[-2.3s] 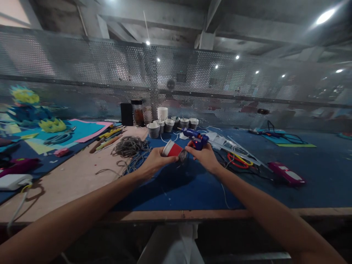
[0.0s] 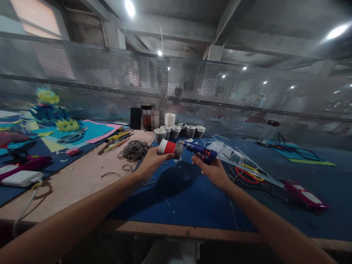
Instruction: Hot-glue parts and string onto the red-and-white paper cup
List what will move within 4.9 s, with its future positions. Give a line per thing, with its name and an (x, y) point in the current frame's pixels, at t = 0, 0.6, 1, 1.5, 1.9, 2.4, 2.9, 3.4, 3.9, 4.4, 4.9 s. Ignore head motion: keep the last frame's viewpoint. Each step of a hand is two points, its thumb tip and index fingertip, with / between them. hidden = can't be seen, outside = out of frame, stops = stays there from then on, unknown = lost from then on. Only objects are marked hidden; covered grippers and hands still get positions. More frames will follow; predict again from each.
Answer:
red-and-white paper cup with grey string wrapping: (169, 148) (173, 151) (175, 153) (175, 152) (175, 151) (165, 142) (175, 151) (181, 155) (180, 152) (178, 150) (177, 150)
left hand: (177, 154)/(174, 151) (179, 156)/(178, 154) (181, 158)/(179, 156) (181, 158)/(180, 154) (182, 158)/(180, 154) (172, 148)/(169, 145) (174, 150)/(177, 148) (180, 155)/(184, 155) (179, 153)/(180, 152) stops

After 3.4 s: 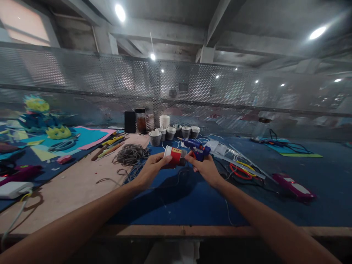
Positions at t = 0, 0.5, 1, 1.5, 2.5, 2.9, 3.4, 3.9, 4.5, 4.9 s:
red-and-white paper cup with grey string wrapping: (175, 155) (174, 153) (172, 151) (171, 151) (165, 145) (165, 145) (165, 145) (165, 145) (166, 145) (168, 148)
blue hot glue gun: (198, 150) (196, 152) (195, 153) (194, 154) (191, 156) (191, 157) (190, 158) (189, 159) (190, 158) (194, 154)
left hand: (174, 156)/(178, 156) (172, 154)/(174, 153) (171, 153)/(173, 152) (170, 152)/(172, 151) (166, 149)/(167, 147) (165, 149)/(167, 147) (165, 149)/(166, 146) (164, 148)/(165, 146) (165, 149)/(167, 146) (168, 151)/(169, 150)
right hand: (186, 155)/(188, 157) (183, 158)/(185, 157) (184, 158)/(185, 159) (184, 160)/(185, 160) (184, 163)/(190, 167) (184, 163)/(190, 169) (183, 163)/(191, 170) (183, 164)/(190, 171) (183, 163)/(190, 170) (185, 159)/(189, 164)

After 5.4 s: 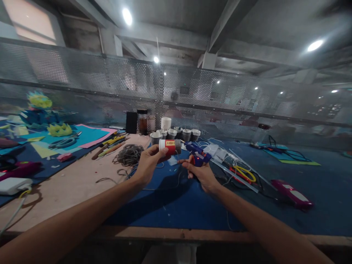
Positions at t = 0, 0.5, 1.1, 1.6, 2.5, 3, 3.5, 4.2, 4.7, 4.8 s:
red-and-white paper cup with grey string wrapping: (169, 147) (177, 153) (181, 162) (181, 162) (178, 161) (178, 161) (176, 156) (169, 147) stops
blue hot glue gun: (199, 153) (205, 149) (206, 149) (204, 149) (205, 148) (206, 148) (203, 150) (195, 157) stops
left hand: (169, 149)/(170, 147) (178, 154)/(177, 154) (182, 163)/(182, 163) (180, 163)/(179, 165) (177, 161)/(176, 162) (177, 160)/(175, 161) (175, 156)/(174, 158) (171, 151)/(170, 149) stops
right hand: (184, 163)/(189, 164) (191, 157)/(193, 157) (193, 154)/(193, 156) (192, 155)/(193, 156) (193, 155)/(194, 156) (193, 154)/(194, 156) (191, 156)/(192, 157) (187, 164)/(191, 167) stops

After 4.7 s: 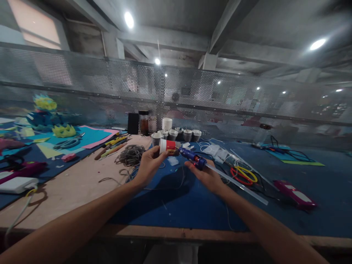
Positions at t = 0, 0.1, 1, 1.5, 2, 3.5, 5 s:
red-and-white paper cup with grey string wrapping: (169, 147) (169, 147) (168, 147) (169, 148) (175, 153) (180, 162) (169, 148)
blue hot glue gun: (194, 158) (194, 158) (193, 160) (199, 154) (200, 153) (203, 151) (194, 158)
left hand: (170, 151)/(171, 148) (170, 151)/(171, 148) (169, 150)/(170, 147) (170, 150)/(170, 148) (174, 156)/(174, 155) (180, 165)/(180, 165) (170, 151)/(170, 150)
right hand: (187, 163)/(192, 169) (187, 163)/(192, 170) (185, 165)/(193, 172) (188, 160)/(190, 164) (188, 159)/(191, 161) (192, 156)/(193, 156) (186, 162)/(190, 168)

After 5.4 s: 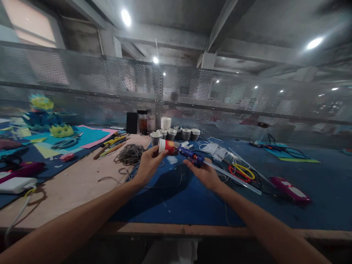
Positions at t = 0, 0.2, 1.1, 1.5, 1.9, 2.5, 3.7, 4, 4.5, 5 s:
red-and-white paper cup with grey string wrapping: (168, 147) (168, 147) (167, 146) (167, 146) (169, 147) (172, 152) (180, 162) stops
blue hot glue gun: (193, 156) (193, 156) (191, 158) (190, 160) (199, 152) (197, 154) (200, 150) stops
left hand: (169, 150)/(169, 149) (169, 150)/(169, 148) (168, 149)/(168, 147) (167, 148)/(167, 146) (169, 150)/(169, 149) (173, 153)/(172, 152) (182, 165)/(182, 164) (181, 164)/(181, 163) stops
right hand: (185, 161)/(188, 166) (185, 161)/(189, 167) (184, 163)/(191, 170) (183, 165)/(190, 172) (187, 157)/(187, 160) (184, 161)/(186, 162) (190, 155)/(190, 157) stops

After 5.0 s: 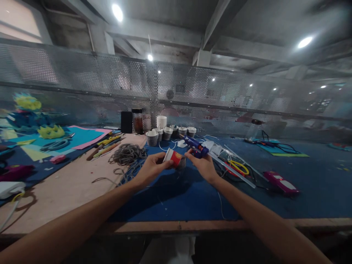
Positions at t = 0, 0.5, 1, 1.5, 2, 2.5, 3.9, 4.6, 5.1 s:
red-and-white paper cup with grey string wrapping: (175, 158) (168, 152) (164, 145) (164, 146) (164, 146) (163, 145) (169, 152) (170, 153) (171, 154)
blue hot glue gun: (197, 147) (196, 149) (189, 154) (188, 155) (188, 155) (186, 156) (196, 149) (194, 149) (193, 149)
left hand: (175, 161)/(176, 159) (168, 151)/(168, 151) (166, 150)/(166, 147) (166, 150)/(166, 149) (165, 150)/(165, 148) (164, 149)/(164, 147) (169, 153)/(169, 152) (171, 155)/(171, 154) (172, 156)/(172, 154)
right hand: (186, 152)/(187, 154) (186, 153)/(188, 156) (181, 159)/(185, 161) (180, 159)/(185, 163) (180, 160)/(188, 166) (180, 162)/(185, 167) (184, 154)/(186, 156) stops

